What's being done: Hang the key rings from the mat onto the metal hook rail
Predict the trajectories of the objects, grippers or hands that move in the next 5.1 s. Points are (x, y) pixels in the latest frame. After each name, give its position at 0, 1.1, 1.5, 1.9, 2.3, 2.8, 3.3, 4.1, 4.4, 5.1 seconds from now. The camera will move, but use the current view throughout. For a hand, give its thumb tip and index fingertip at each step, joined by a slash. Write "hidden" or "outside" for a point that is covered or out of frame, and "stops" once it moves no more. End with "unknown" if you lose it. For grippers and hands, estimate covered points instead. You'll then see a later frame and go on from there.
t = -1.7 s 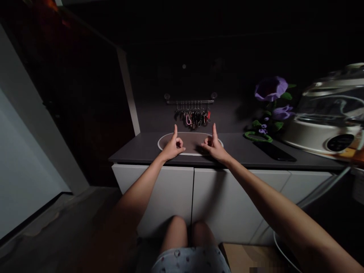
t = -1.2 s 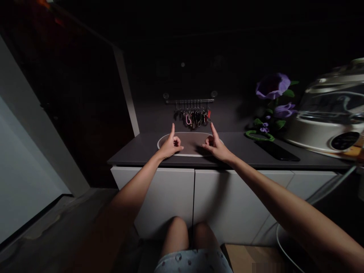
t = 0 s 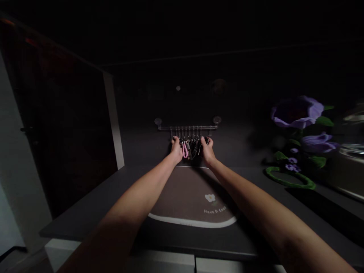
key ring with pink loop strap: (185, 150) (174, 178) (169, 192) stops

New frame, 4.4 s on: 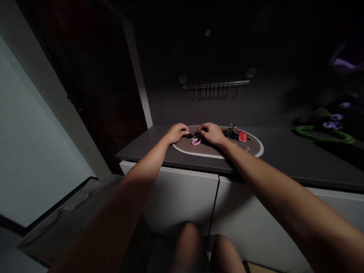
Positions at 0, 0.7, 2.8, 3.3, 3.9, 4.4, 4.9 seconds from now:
key ring with black key: (191, 136) (192, 130) (197, 100) (196, 102) stops
left hand: (188, 133)/(189, 134) (193, 126)/(191, 127) (188, 120)/(188, 124) (188, 120)/(188, 124) (192, 125)/(193, 127) (198, 136)/(202, 136) (198, 137)/(201, 135)
right hand: (200, 131)/(197, 132) (195, 131)/(193, 130) (199, 94)/(198, 96) (199, 98)/(198, 100) (202, 101)/(200, 102) (208, 128)/(205, 127) (207, 128)/(205, 128)

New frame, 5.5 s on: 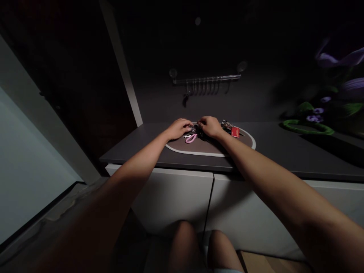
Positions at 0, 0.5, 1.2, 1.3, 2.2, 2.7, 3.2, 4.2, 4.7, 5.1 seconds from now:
key ring with dark keys: hidden (190, 123) (190, 125) (190, 125) (192, 124) (192, 124) (193, 121) hidden (193, 97) (193, 99)
left hand: (190, 128)/(193, 128) (190, 123)/(190, 122) (193, 121)/(190, 122) (193, 121)/(190, 122) (192, 124)/(190, 123) (193, 122)/(192, 122) (193, 117)/(191, 118) (189, 118)/(189, 122) stops
right hand: (199, 123)/(197, 123) (196, 124)/(194, 120) (190, 126)/(191, 123) (190, 126)/(191, 124) (195, 120)/(193, 120) (194, 118)/(190, 118) (193, 117)/(194, 119) unknown

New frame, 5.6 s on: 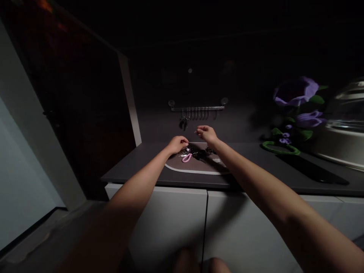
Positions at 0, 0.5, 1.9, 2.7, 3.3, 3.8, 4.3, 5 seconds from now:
small key ring with dark key: hidden hidden (188, 145) (190, 144) (192, 143) (194, 129) (190, 121) (190, 120)
left hand: (187, 144)/(189, 144) (191, 152)/(194, 150) (186, 142)/(186, 141) (186, 143)/(188, 139) (189, 144)/(192, 142) (185, 142)/(187, 144) (184, 142)/(186, 143) (182, 141)/(184, 142)
right hand: (197, 130)/(196, 128) (200, 145)/(196, 144) (190, 146)/(189, 144) (194, 142)/(192, 142) (194, 139)/(194, 140) (194, 125)/(195, 128) (192, 113)/(191, 116) (191, 114)/(191, 116)

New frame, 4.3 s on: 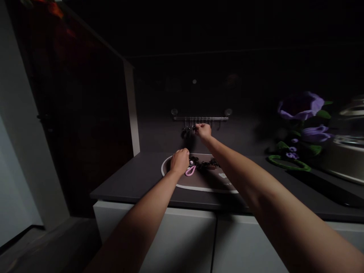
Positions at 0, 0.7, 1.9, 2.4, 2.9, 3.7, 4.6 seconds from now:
left hand: (187, 153)/(189, 155) (185, 152)/(187, 154) (181, 151)/(185, 153) (184, 158)/(185, 157) (184, 163)/(186, 163) (182, 151)/(184, 152) (175, 144)/(179, 141)
right hand: (195, 123)/(194, 126) (194, 124)/(193, 126) (193, 127)/(193, 128) (194, 141)/(192, 140) (199, 153)/(196, 152) (199, 153)/(196, 151) (194, 150)/(192, 151)

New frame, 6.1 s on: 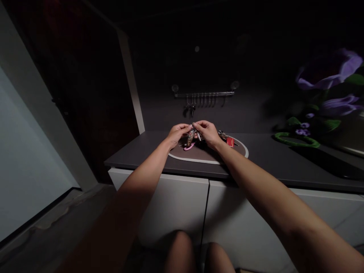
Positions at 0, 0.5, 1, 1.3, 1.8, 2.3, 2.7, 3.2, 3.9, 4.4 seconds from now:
key ring with brown leather fob: (191, 136) (189, 135) (191, 133) (198, 124) (198, 112) (196, 112) (197, 113) (197, 115) stops
left hand: (192, 126)/(193, 128) (190, 124)/(189, 126) (188, 122)/(189, 124) (187, 125)/(189, 129) (188, 129)/(189, 134) (188, 130)/(189, 134) (188, 130)/(188, 134) (187, 130)/(189, 134) (188, 133)/(191, 134) (193, 139)/(196, 138)
right hand: (193, 123)/(194, 126) (192, 127)/(192, 124) (197, 122)/(198, 123) (202, 112)/(204, 115) (204, 101)/(203, 103) (199, 99)/(200, 101) (200, 103)/(200, 104) (200, 104)/(201, 107) (202, 116)/(202, 116) (205, 138)/(202, 137)

